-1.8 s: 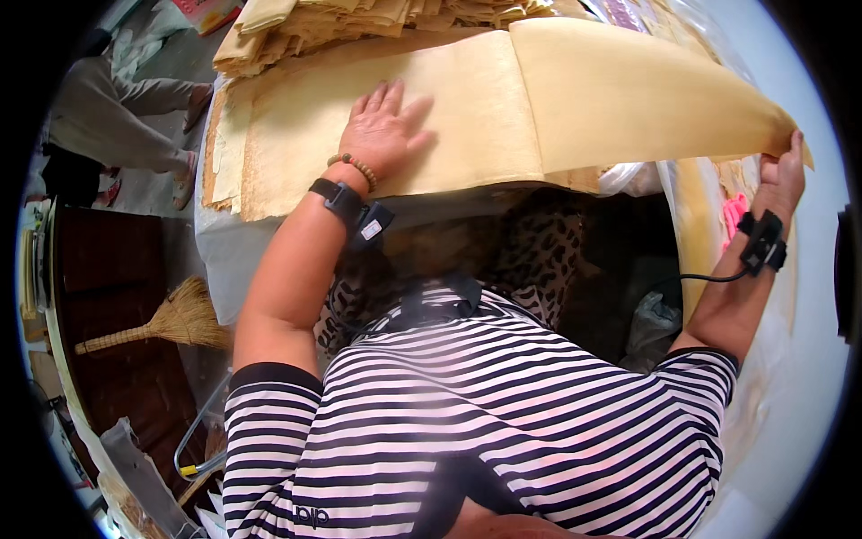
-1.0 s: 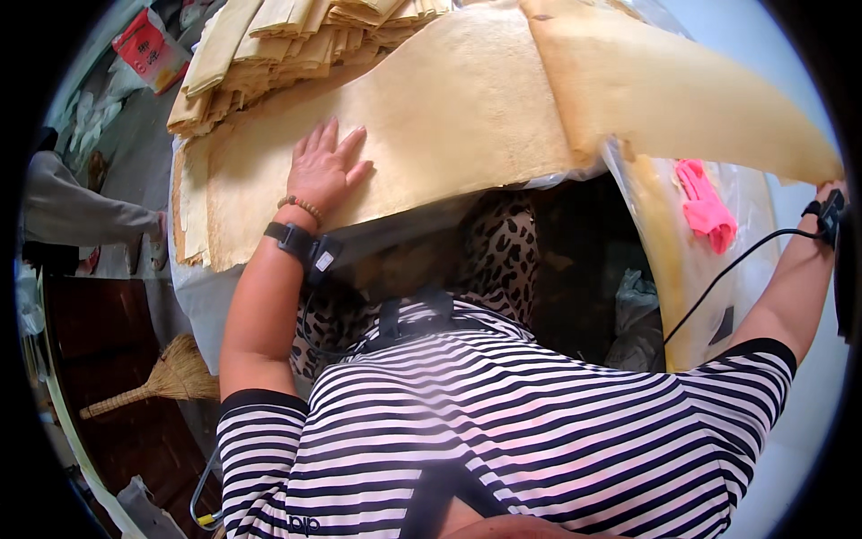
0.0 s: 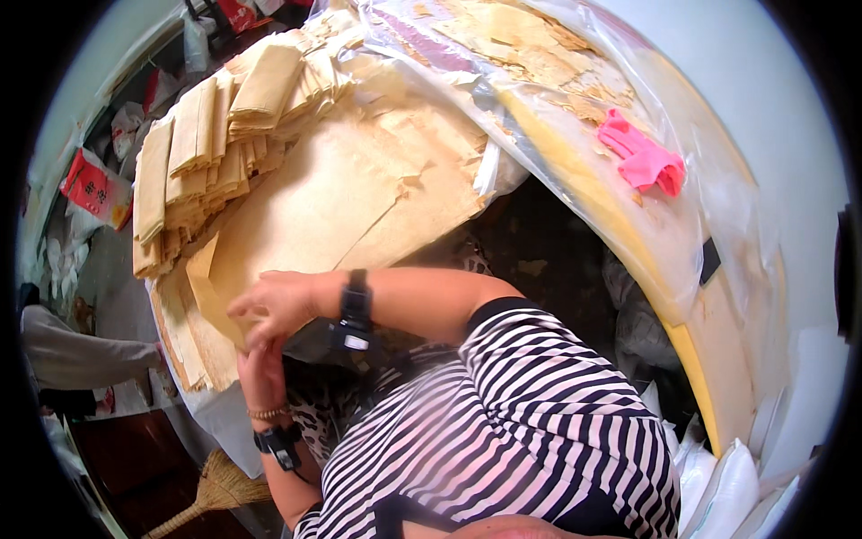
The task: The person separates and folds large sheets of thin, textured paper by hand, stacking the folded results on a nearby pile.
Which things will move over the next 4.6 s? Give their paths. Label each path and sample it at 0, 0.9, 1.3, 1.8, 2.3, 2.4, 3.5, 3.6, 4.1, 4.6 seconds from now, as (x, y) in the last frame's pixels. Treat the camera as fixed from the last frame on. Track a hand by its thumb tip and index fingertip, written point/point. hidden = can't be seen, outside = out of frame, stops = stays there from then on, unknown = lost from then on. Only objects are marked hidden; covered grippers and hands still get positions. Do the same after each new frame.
large thin tan paper sheet: (296, 222) (291, 258) (303, 285) (311, 287) (309, 293) (309, 296) (328, 327) (249, 282) (253, 327) (254, 329)
small torn pale yellow paper piece: (492, 38) (492, 38) (492, 38) (490, 36) (489, 59) (485, 57) (284, 245) (300, 317) (317, 288) (307, 290)
left hand: (257, 336)/(246, 312) (252, 335)/(239, 312) (206, 366)/(211, 355) (201, 372)/(203, 364) (200, 374)/(203, 366) (198, 373)/(201, 366) (210, 367)/(203, 360) (210, 361)/(203, 354) (222, 371)/(224, 366) (218, 379)/(219, 375)
right hand: (253, 349)/(238, 317) (328, 280)/(332, 269) (359, 164)/(360, 154) (495, 67)/(507, 62) (528, 87)/(520, 61) (517, 83)/(509, 59) (381, 212)/(371, 221) (369, 239)/(358, 247) (390, 232)/(369, 230) (342, 309)/(310, 287)

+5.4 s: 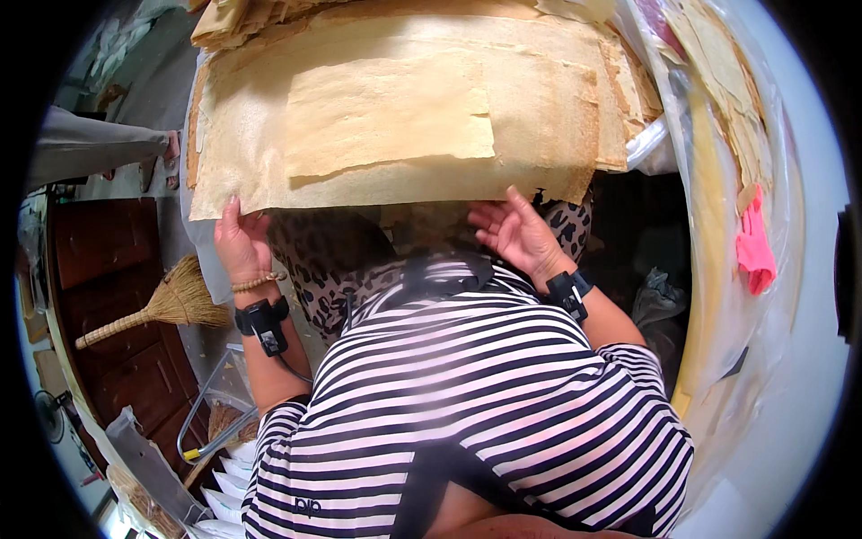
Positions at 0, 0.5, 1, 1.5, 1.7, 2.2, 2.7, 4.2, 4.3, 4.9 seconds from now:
large thin tan paper sheet: (397, 178) (404, 150) (445, 136) (333, 85) (327, 93) (347, 85) (354, 96) (450, 125) (453, 128) (460, 130)
small torn pale yellow paper piece: (388, 116) (415, 93) (429, 84) (429, 84) hidden hidden hidden hidden hidden hidden
left hand: (234, 195)/(236, 193) (236, 185)/(246, 196) (413, 126)/(425, 96) (400, 134)/(408, 104) (400, 125)/(402, 108) (309, 141)/(305, 113) (343, 123)/(340, 107) (327, 197)/(347, 163) (324, 179)/(349, 135) (382, 166)/(404, 143)
right hand: (510, 185)/(483, 192) (582, 148)/(564, 141) (586, 132)/(570, 131) (401, 105)/(379, 81) (369, 115)/(365, 99) (350, 168)/(357, 123) (376, 162)/(373, 109) (510, 179)/(496, 160) (515, 180)/(501, 160) (533, 175)/(521, 156)

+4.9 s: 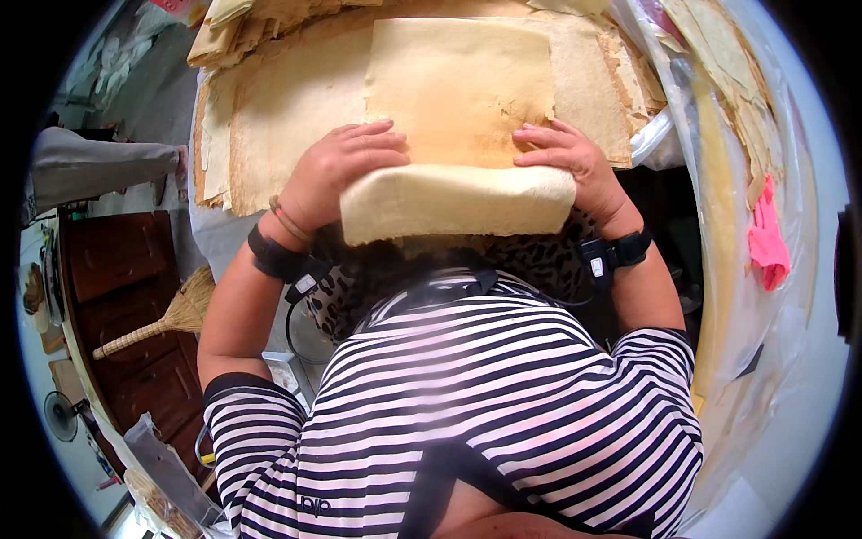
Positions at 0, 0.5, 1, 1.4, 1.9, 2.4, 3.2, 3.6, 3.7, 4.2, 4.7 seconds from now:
large thin tan paper sheet: (458, 135) (461, 100) (452, 86) (459, 76) (466, 69) (468, 69) hidden hidden hidden hidden hidden
large thin tan paper sheet: (303, 108) (303, 108) (303, 108) (303, 108) (303, 108) (303, 108) (303, 108) (471, 96) (468, 97) (424, 95) (412, 92)
left hand: (382, 176)/(402, 152) (390, 91)/(373, 106) (434, 135)/(434, 86) (387, 87)/(389, 84) (456, 78)/(444, 27) (425, 81)/(438, 61) (434, 9)/outside (531, 160)/(548, 122) (530, 158)/(547, 122) (473, 146)/(479, 126) (245, 215)/(259, 214)
right hand: (535, 176)/(522, 157) (522, 102)/(543, 82) (476, 154)/(462, 117) (547, 74)/(542, 78) (527, 56)/(542, 62) (500, 94)/(510, 49) (621, 180)/(606, 169) (607, 158)/(594, 151) (605, 154)/(595, 145) (602, 139)/(591, 141) (391, 177)/(384, 147)

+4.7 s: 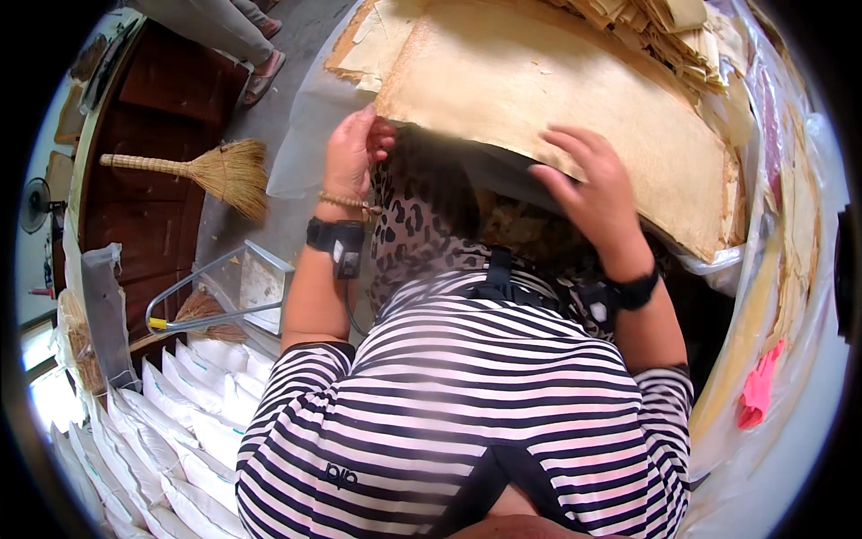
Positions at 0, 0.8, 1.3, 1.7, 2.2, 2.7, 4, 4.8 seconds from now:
large thin tan paper sheet: (559, 108) (561, 100) (562, 97) (569, 95) (602, 121) (593, 94) (586, 98) (591, 104)
left hand: (367, 106)/(378, 115) (423, 104)/(425, 97) (442, 110)/(442, 108) (435, 106)/(441, 103) (447, 99)/(456, 106) (440, 95)/(447, 109) (444, 80)/(455, 102) (445, 80)/(457, 102)
right hand: (545, 163)/(555, 137) (479, 116)/(478, 104) (471, 113)/(465, 106) (463, 105)/(465, 105) (469, 108)/(467, 91) (450, 96)/(451, 91) (447, 79)/(451, 80) (441, 74)/(432, 60)

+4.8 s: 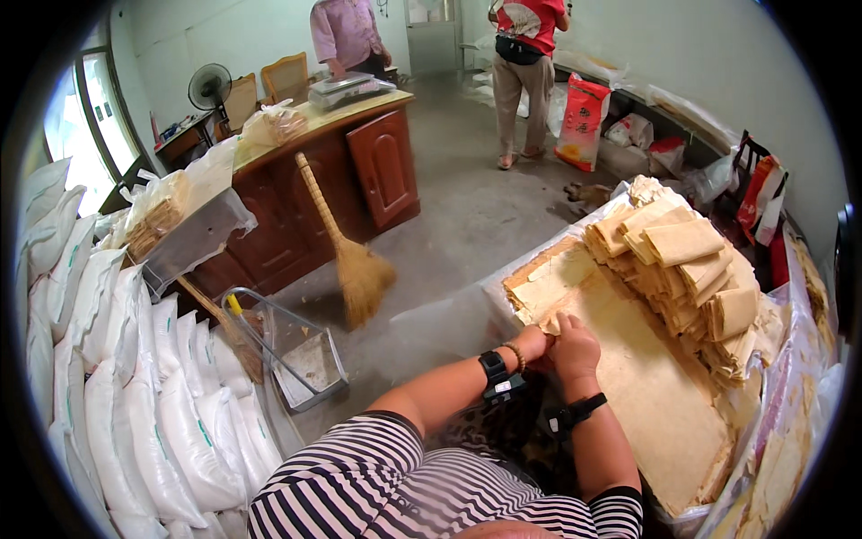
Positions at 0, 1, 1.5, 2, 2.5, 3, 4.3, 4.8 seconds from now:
large thin tan paper sheet: (640, 384) (637, 396) (638, 392) (643, 392) (637, 390) (618, 377) (622, 380) (640, 395)
left hand: (558, 334)/(556, 352) (551, 332)/(545, 329) (557, 337)/(554, 337) (570, 322)/(568, 311) (582, 319)/(587, 312) (595, 330)/(606, 312) (581, 331)/(592, 329) (577, 327)/(592, 322)
right hand: (560, 329)/(560, 317) (569, 328)/(569, 327) (587, 337)/(592, 324) (589, 354)/(593, 338) (620, 356)/(620, 350) (636, 314)/(623, 327) (665, 371)/(656, 373) (715, 413)/(693, 408)

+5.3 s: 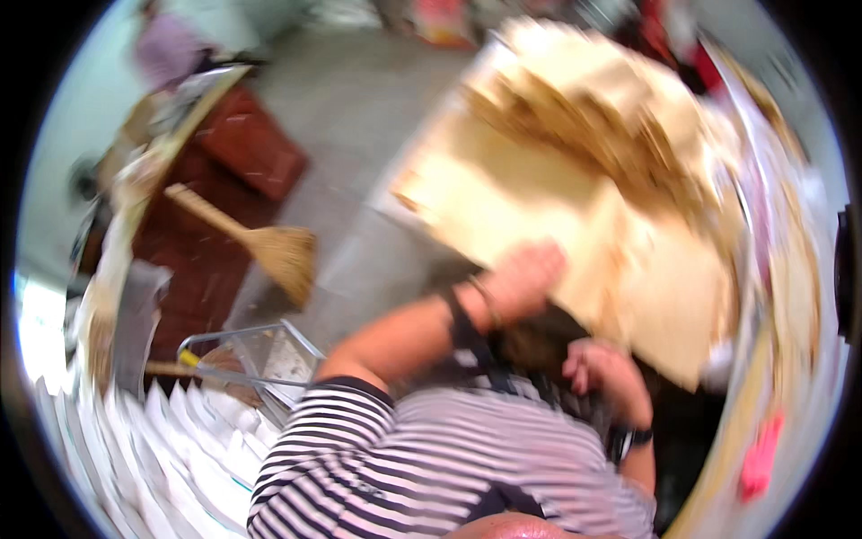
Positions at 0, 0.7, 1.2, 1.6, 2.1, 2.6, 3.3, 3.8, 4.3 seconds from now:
large thin tan paper sheet: (613, 263) (605, 256) (604, 254) (607, 259) (595, 253) (588, 247) (593, 250) (599, 251) (627, 263)
left hand: (541, 291)/(559, 266) (546, 290)/(564, 269) (564, 301)/(571, 259) (564, 308)/(584, 268) (572, 301)/(582, 257) (576, 298)/(586, 252) (557, 264)/(576, 241) (562, 271)/(576, 246) (545, 262)/(568, 246)
right hand: (590, 347)/(576, 353) (590, 317)/(582, 311) (602, 318)/(599, 303) (598, 325)/(586, 323) (595, 328)/(587, 324) (589, 333)/(594, 314) (557, 283)/(580, 261) (601, 276)/(598, 274) (688, 270)/(667, 268)

